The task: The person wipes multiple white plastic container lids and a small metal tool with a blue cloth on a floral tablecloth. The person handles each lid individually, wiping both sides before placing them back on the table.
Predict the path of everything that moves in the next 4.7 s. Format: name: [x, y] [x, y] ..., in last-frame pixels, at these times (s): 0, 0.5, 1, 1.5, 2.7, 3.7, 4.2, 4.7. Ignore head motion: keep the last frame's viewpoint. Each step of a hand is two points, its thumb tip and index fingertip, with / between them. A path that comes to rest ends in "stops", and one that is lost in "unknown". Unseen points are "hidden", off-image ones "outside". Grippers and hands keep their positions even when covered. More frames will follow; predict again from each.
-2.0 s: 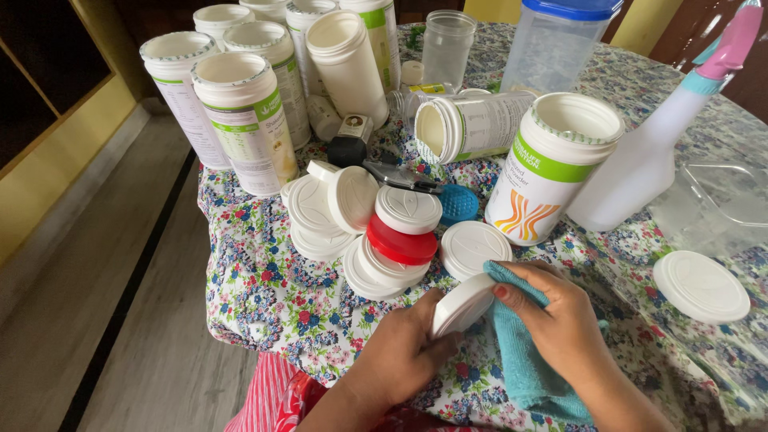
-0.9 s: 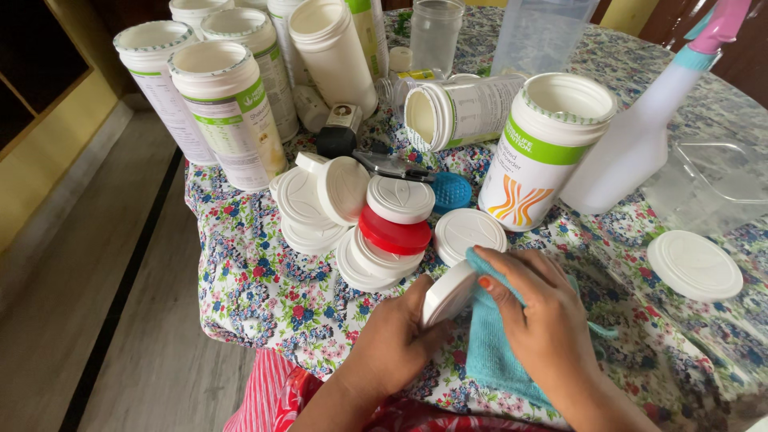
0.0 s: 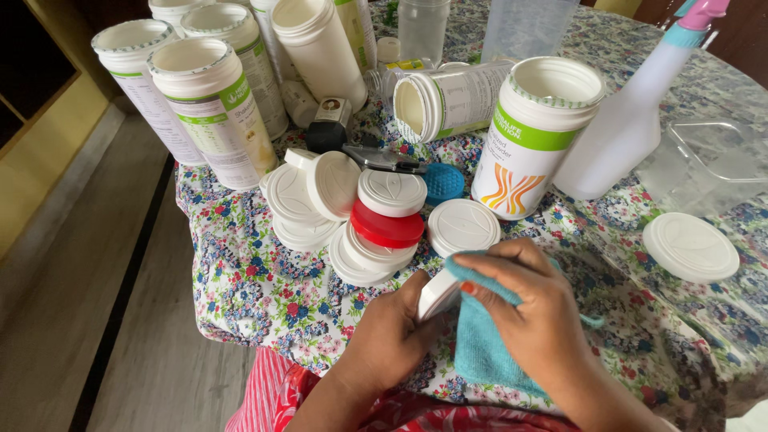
blue cloth: [492, 336] [516, 329] [540, 287] [503, 341] [477, 315] [495, 321] [507, 262] [499, 327]
white plastic lid: [439, 292] [450, 281] [426, 296] [449, 299] [428, 295] [438, 288] [416, 311] [445, 297]
left hand: [445, 323]/[431, 296] [443, 321]/[436, 280] [437, 314]/[432, 280] [458, 341]/[439, 309] [437, 328]/[431, 315] [441, 322]/[436, 313] [440, 325]/[425, 317] [457, 334]/[457, 293]
right hand: [467, 293]/[463, 258] [481, 261]/[479, 232] [455, 305]/[431, 275] [475, 277]/[472, 250] [454, 295]/[442, 261] [470, 257]/[466, 249] [431, 319]/[411, 284] [485, 258]/[466, 253]

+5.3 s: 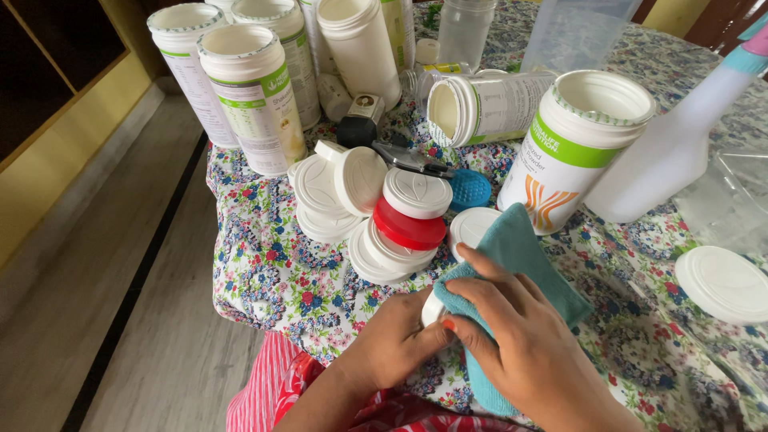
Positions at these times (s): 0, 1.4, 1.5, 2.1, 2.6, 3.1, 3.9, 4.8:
blue cloth: [516, 270] [514, 341] [506, 344] [507, 341] [532, 267] [517, 337] [509, 332] [514, 340]
white plastic lid: [434, 307] [462, 299] [459, 299] [457, 299] [452, 301] [468, 305] [453, 309] [445, 294]
left hand: [454, 330]/[454, 314] [463, 337]/[461, 327] [462, 337]/[459, 327] [464, 335]/[455, 329] [464, 340]/[452, 323] [478, 349]/[468, 323] [451, 341]/[460, 330] [450, 326]/[458, 308]
right hand: [453, 323]/[454, 284] [498, 286]/[493, 265] [496, 290]/[498, 262] [497, 289]/[499, 260] [471, 335]/[446, 305] [507, 284]/[500, 264] [500, 302]/[497, 273] [494, 302]/[492, 277]

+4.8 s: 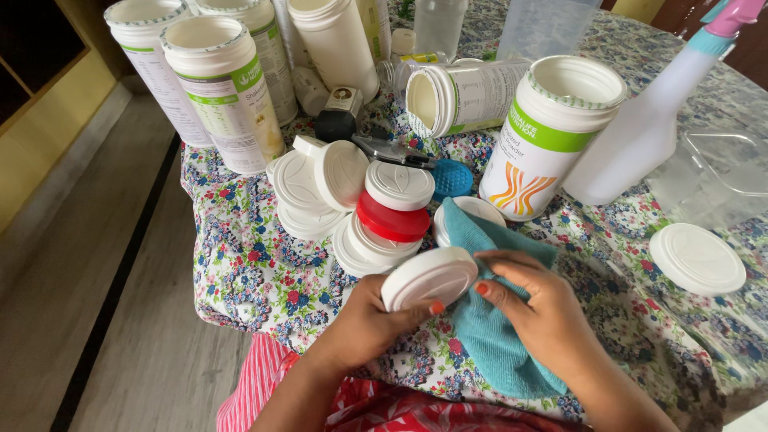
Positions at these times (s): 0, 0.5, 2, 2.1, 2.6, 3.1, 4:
blue cloth: [497, 322] [486, 335] [463, 297] [472, 290] [466, 341] [461, 312] [493, 266]
white plastic lid: [428, 281] [437, 268] [414, 300] [414, 302] [414, 299] [409, 291] [421, 308]
left hand: [434, 312]/[442, 295] [386, 288]/[403, 221] [415, 372]/[436, 237] [422, 377]/[435, 239] [420, 378]/[438, 242] [386, 335]/[428, 235] [405, 333]/[445, 253]
right hand: [476, 286]/[474, 262] [472, 318]/[476, 288] [453, 311]/[437, 269] [459, 321]/[442, 271] [458, 320]/[448, 271] [453, 355]/[418, 341] [484, 321]/[452, 286]

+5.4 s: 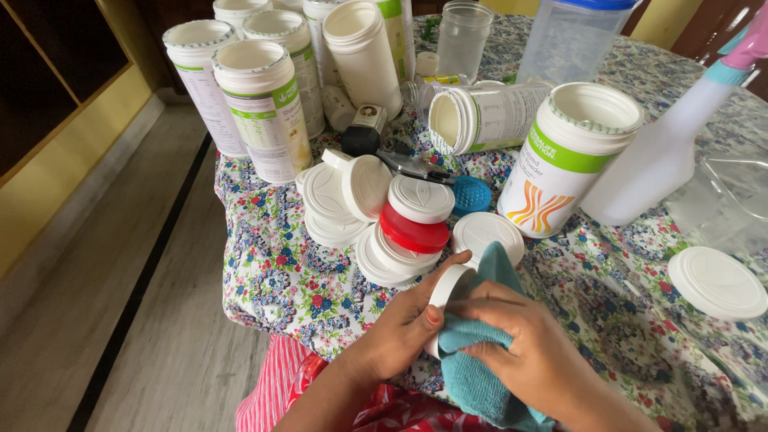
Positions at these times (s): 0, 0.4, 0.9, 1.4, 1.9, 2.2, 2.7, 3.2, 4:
blue cloth: [482, 354] [529, 258] [496, 280] [499, 344] [522, 347] [533, 353] [529, 292] [590, 310] [666, 270]
white plastic lid: [448, 302] [444, 300] [438, 293] [448, 303] [418, 283] [420, 283] [452, 278] [642, 250] hidden
left hand: [433, 310]/[464, 254] [418, 286]/[457, 248] [415, 297]/[446, 244] [454, 345]/[459, 258] [389, 304]/[390, 238] [366, 309]/[397, 235] [434, 286]/[427, 252] [464, 298]/[435, 243] [479, 314]/[456, 253]
right hand: [463, 351]/[451, 315] [489, 335]/[459, 317] [460, 332]/[445, 310] [466, 315]/[458, 286] [538, 328]/[516, 308] [539, 347]/[526, 310] [480, 323]/[484, 304] [678, 269]/[646, 271] [695, 293]/[718, 281]

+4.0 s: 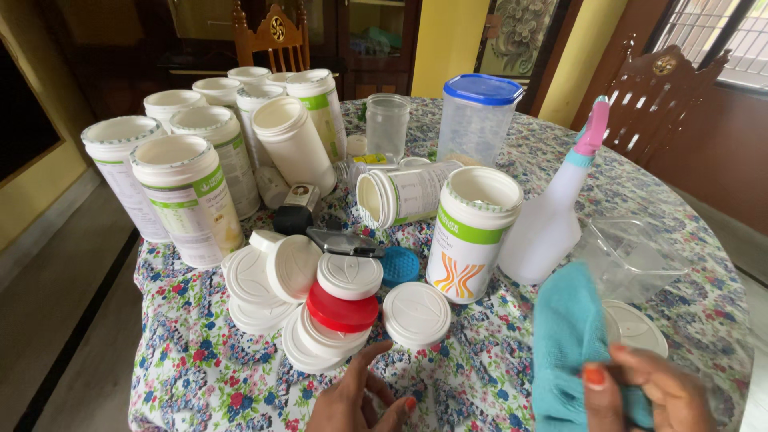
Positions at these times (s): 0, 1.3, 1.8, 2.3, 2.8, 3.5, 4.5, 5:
blue cloth: [569, 342] [489, 342] [499, 351] [505, 358] [508, 366] [497, 351] [484, 340] [520, 367]
white plastic lid: [416, 314] [416, 390] [417, 383] [417, 380] [419, 381] [415, 383] [414, 383] [421, 382]
left hand: [406, 407]/[383, 341] outside/[398, 364] [427, 431]/[390, 337] [424, 426]/[389, 334] [418, 428]/[392, 338] [422, 430]/[390, 340] [412, 430]/[378, 345] outside/[377, 347]
right hand: [594, 364]/[611, 349] [450, 410]/[437, 369] [437, 395]/[434, 356] [440, 418]/[427, 394] [428, 429]/[413, 403] [408, 380]/[405, 362] [408, 404]/[396, 367] [473, 422]/[448, 381]

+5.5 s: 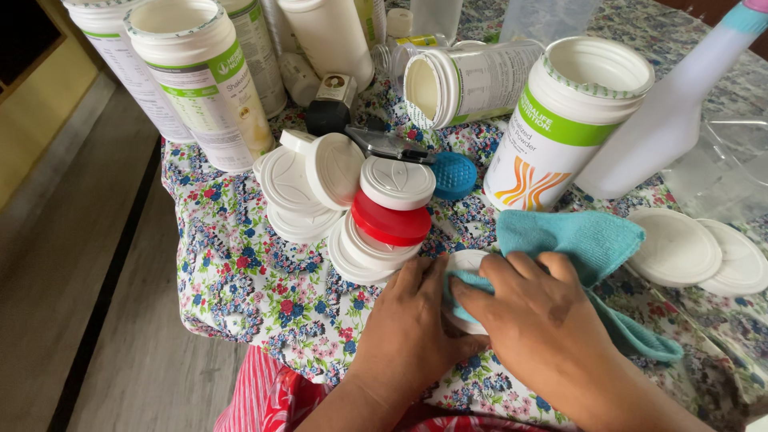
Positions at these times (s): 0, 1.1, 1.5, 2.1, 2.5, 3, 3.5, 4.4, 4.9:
blue cloth: [570, 252] [609, 287] [586, 264] [569, 252] [584, 268] [578, 239] [585, 268] [587, 246] [596, 286]
white plastic lid: [473, 290] [479, 295] [477, 295] [479, 296] [479, 295] [477, 301] [483, 298] [475, 302] [484, 303]
right hand: [487, 317]/[460, 286] [534, 360]/[493, 327] [509, 332]/[472, 301] [518, 328]/[473, 312] [482, 344]/[475, 311] [466, 277]/[462, 263] [507, 349]/[488, 328] [472, 278]/[469, 267] [507, 357]/[497, 337]

